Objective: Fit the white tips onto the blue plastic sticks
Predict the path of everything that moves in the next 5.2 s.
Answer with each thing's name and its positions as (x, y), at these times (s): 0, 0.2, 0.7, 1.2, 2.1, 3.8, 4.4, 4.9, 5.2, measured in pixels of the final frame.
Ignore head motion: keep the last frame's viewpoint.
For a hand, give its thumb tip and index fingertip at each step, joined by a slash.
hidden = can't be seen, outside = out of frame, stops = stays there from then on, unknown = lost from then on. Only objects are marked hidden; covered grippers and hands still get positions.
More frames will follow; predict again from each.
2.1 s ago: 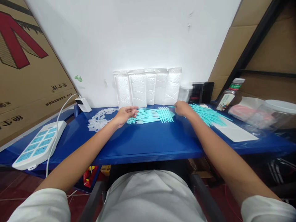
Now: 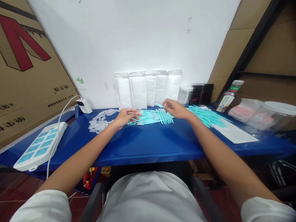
blue plastic stick: (160, 106) (155, 111) (150, 113) (148, 115) hidden hidden hidden hidden hidden
blue plastic stick: hidden hidden hidden hidden hidden hidden hidden (170, 102) (154, 109)
small white tip: hidden hidden hidden hidden hidden hidden hidden (120, 119) (130, 112)
left hand: (141, 113)/(140, 113) (142, 114)/(141, 114) (142, 114)/(141, 114) (143, 116)/(142, 116) (139, 109)/(138, 112) (133, 113)/(133, 113) (116, 121)/(112, 117) (120, 122)/(116, 122) (132, 115)/(130, 117)
right hand: (164, 107)/(162, 107) (157, 113)/(154, 112) (154, 115)/(152, 113) (150, 117)/(150, 115) (171, 107)/(172, 109) (185, 115)/(189, 112) (189, 115)/(192, 112) (170, 104)/(171, 106) (157, 109)/(157, 113)

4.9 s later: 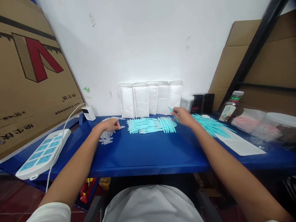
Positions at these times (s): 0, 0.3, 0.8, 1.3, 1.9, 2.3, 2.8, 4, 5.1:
blue plastic stick: (172, 111) (157, 117) (152, 121) (150, 123) (149, 125) (148, 118) hidden hidden hidden
small white tip: (123, 127) (132, 120) (142, 122) (143, 123) (144, 124) (139, 118) hidden hidden hidden
small white tip: hidden hidden hidden hidden hidden hidden hidden (124, 118) (140, 118)
left hand: (122, 130)/(118, 130) (134, 123)/(133, 125) (143, 125)/(143, 125) (143, 126)/(144, 125) (145, 126)/(145, 126) (140, 120)/(140, 120) (119, 126)/(115, 124) (126, 121)/(125, 119) (140, 120)/(139, 119)
right hand: (172, 113)/(173, 114) (159, 117)/(159, 121) (156, 122)/(155, 125) (155, 125)/(152, 124) (152, 127)/(150, 125) (155, 120)/(154, 120) (153, 124)/(151, 124) (189, 124)/(193, 120) (155, 120)/(155, 121)

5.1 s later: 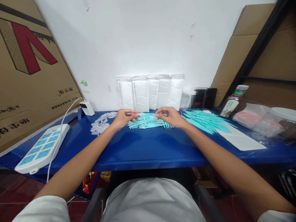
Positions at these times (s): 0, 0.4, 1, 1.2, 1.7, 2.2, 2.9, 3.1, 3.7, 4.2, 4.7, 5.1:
blue plastic stick: (152, 114) (151, 114) (151, 113) (151, 115) (146, 114) (144, 117) (147, 120) (147, 120) (147, 120) (147, 120) (147, 120) hidden
blue plastic stick: hidden hidden hidden hidden hidden hidden hidden hidden hidden (185, 120) (181, 111) (157, 115)
small white tip: hidden hidden hidden hidden hidden hidden hidden hidden hidden (119, 125) (126, 109) (135, 111)
left hand: (140, 115)/(139, 114) (141, 116)/(140, 115) (140, 114)/(139, 114) (143, 117)/(141, 116) (139, 111)/(138, 111) (140, 115)/(138, 110) (138, 114)/(135, 112) (138, 113)/(136, 111) (115, 124)/(114, 120) (118, 129)/(114, 127) (127, 111)/(126, 109) (136, 111)/(136, 111)
right hand: (155, 116)/(155, 116) (155, 116)/(155, 114) (156, 114)/(156, 112) (153, 117)/(154, 115) (153, 116)/(151, 114) (148, 123)/(149, 125) (152, 119)/(152, 119) (149, 120)/(149, 121) (181, 114)/(184, 114) (188, 123)/(193, 122) (183, 113)/(184, 114) (158, 116)/(159, 117)

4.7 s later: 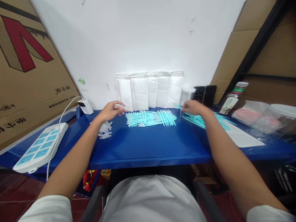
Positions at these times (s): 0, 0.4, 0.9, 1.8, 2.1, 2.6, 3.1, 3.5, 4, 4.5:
blue plastic stick: (180, 109) (156, 113) (151, 113) (148, 115) (145, 112) (141, 113) (140, 117) stops
small white tip: (125, 107) (134, 109) (139, 112) (141, 114) (135, 109) (133, 106) hidden hidden hidden hidden
left hand: (126, 109)/(125, 107) (135, 109)/(135, 109) (139, 113)/(137, 113) (142, 114)/(140, 114) (136, 109)/(134, 109) (144, 116)/(143, 118) (139, 115)/(136, 120) (138, 115)/(136, 119) (130, 112)/(127, 114) (111, 128)/(112, 124)
right hand: (182, 111)/(184, 112) (157, 114)/(159, 115) (155, 115)/(157, 117) (152, 117)/(153, 118) (153, 116)/(155, 118) (148, 122)/(149, 125) (149, 121)/(149, 123) (149, 120)/(150, 123) (175, 111)/(177, 112) (188, 123)/(190, 121)

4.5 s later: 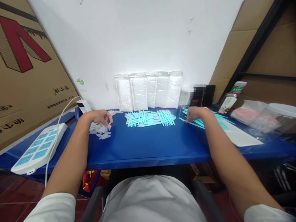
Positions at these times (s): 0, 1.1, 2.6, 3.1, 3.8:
blue plastic stick: (184, 120) (161, 109) (148, 117) (145, 117) (137, 118)
small white tip: hidden (120, 120) (142, 116) (135, 109) hidden
left hand: (110, 128)/(111, 124) (123, 124)/(121, 122) (144, 118)/(142, 117) (145, 115)/(143, 116) (133, 109)/(130, 113)
right hand: (187, 122)/(189, 120) (164, 109)/(165, 111) (150, 118)/(150, 118) (146, 116)/(148, 119) (159, 112)/(159, 113)

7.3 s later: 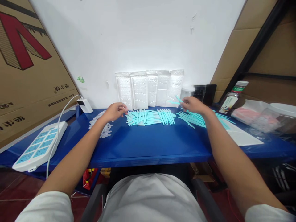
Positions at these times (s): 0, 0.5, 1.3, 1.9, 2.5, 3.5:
blue plastic stick: (176, 103) (156, 111) (154, 112) (152, 111) (149, 113) (131, 106)
blue plastic stick: (180, 101) (156, 108) (156, 109) (156, 108) (153, 110) (159, 103)
small white tip: (127, 110) (140, 111) (140, 111) (140, 111) (142, 113) (127, 102)
left hand: (129, 111)/(127, 111) (139, 114)/(141, 112) (140, 113)/(141, 113) (141, 114)/(140, 111) (142, 114)/(141, 112) (137, 109)/(134, 115)
right hand: (180, 105)/(181, 108) (159, 112)/(160, 115) (158, 112)/(161, 117) (158, 113)/(160, 117) (155, 113)/(155, 117) (155, 106)/(155, 109)

